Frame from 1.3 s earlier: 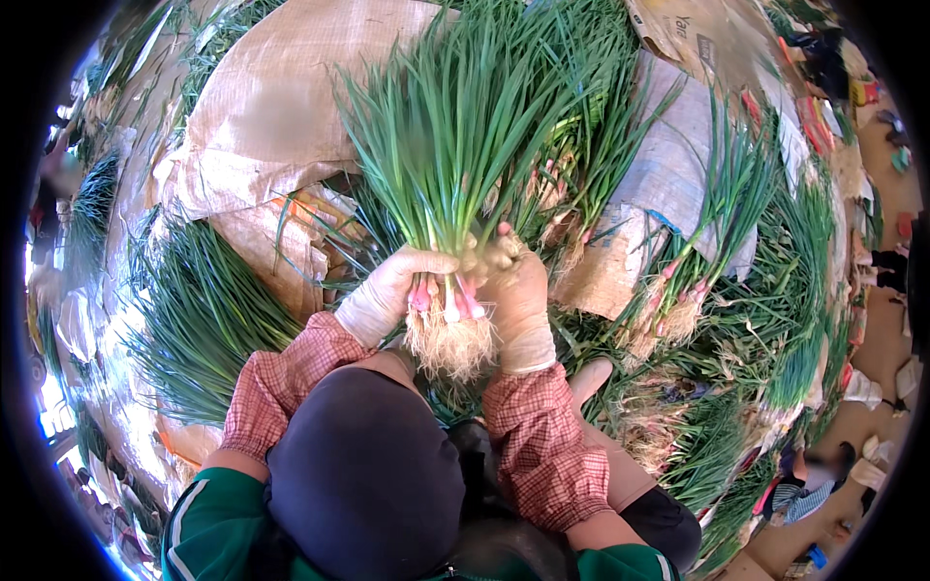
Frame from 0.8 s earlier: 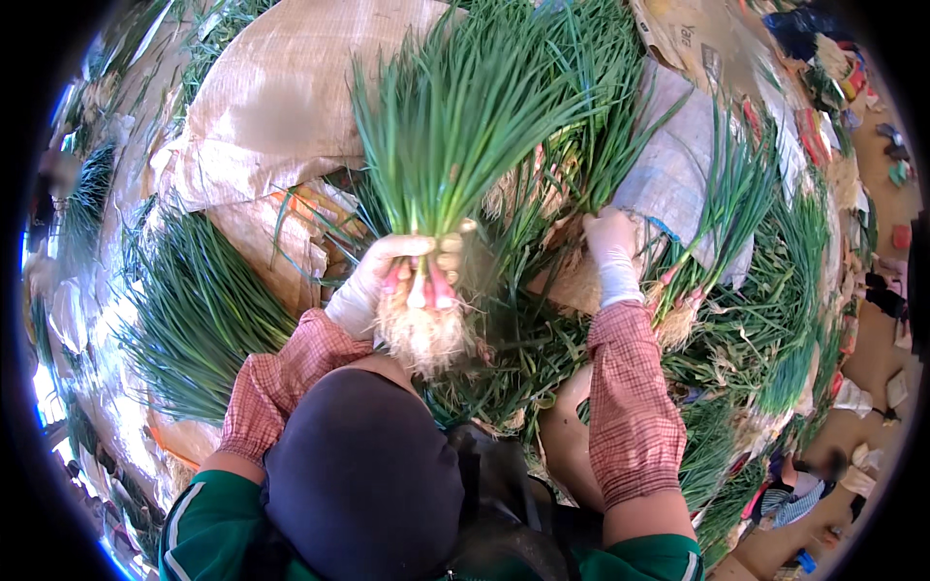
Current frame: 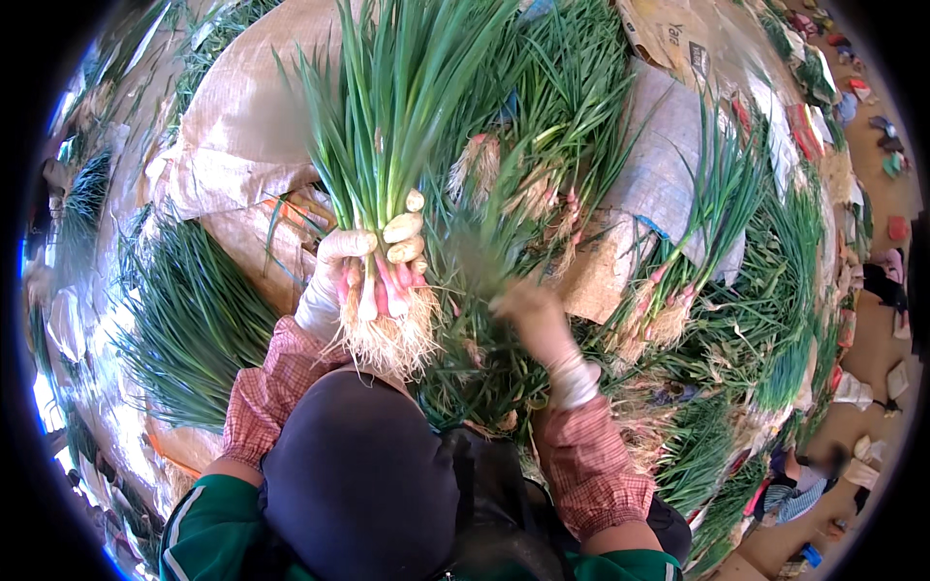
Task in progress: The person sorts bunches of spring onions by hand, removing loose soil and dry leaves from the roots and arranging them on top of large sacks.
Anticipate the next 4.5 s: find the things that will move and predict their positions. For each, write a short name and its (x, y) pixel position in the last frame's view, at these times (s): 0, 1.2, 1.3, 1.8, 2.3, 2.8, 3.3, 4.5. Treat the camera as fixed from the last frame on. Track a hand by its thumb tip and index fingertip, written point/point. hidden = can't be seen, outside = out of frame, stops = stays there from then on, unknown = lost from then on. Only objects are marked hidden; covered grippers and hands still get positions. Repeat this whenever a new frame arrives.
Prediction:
bunch of spring onions with pale roots: (381, 182) (455, 195) (447, 197) (446, 193) (451, 196) (445, 194) (447, 201) (460, 207)
left hand: (364, 242)/(419, 201) (467, 257)/(488, 240) (454, 258)/(473, 241) (438, 247)/(468, 230) (451, 263)/(472, 252) (427, 240)/(469, 241) (439, 260)/(465, 253) (455, 279)/(471, 266)
right hand: (511, 308)/(505, 302) (573, 189)/(584, 194) (548, 198)/(554, 200) (511, 246)/(505, 251) (505, 233)/(500, 239) (572, 200)/(573, 217) (478, 289)/(478, 298) (513, 233)/(513, 237)

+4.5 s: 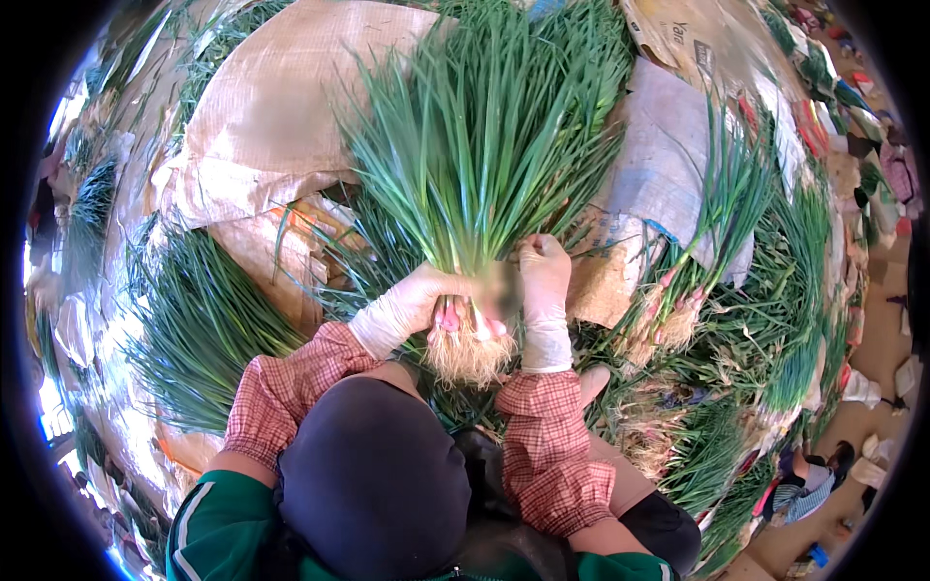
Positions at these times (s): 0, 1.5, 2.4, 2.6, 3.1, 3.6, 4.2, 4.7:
bunch of spring onions with pale roots: (469, 211) (423, 193) (447, 201) (441, 194) (525, 142) (284, 75) hidden (89, 419)
left hand: (466, 284)/(481, 270) (421, 244)/(469, 231) (437, 265)/(475, 254) (434, 256)/(477, 238) (507, 160)/(560, 168) unknown
right hand: (524, 236)/(524, 240) (569, 209)/(566, 215) (496, 262)/(480, 276) (521, 289)/(525, 281) (503, 326)/(639, 204) (531, 322)/(548, 295) (424, 291)/(433, 260) (215, 280)/(237, 184)

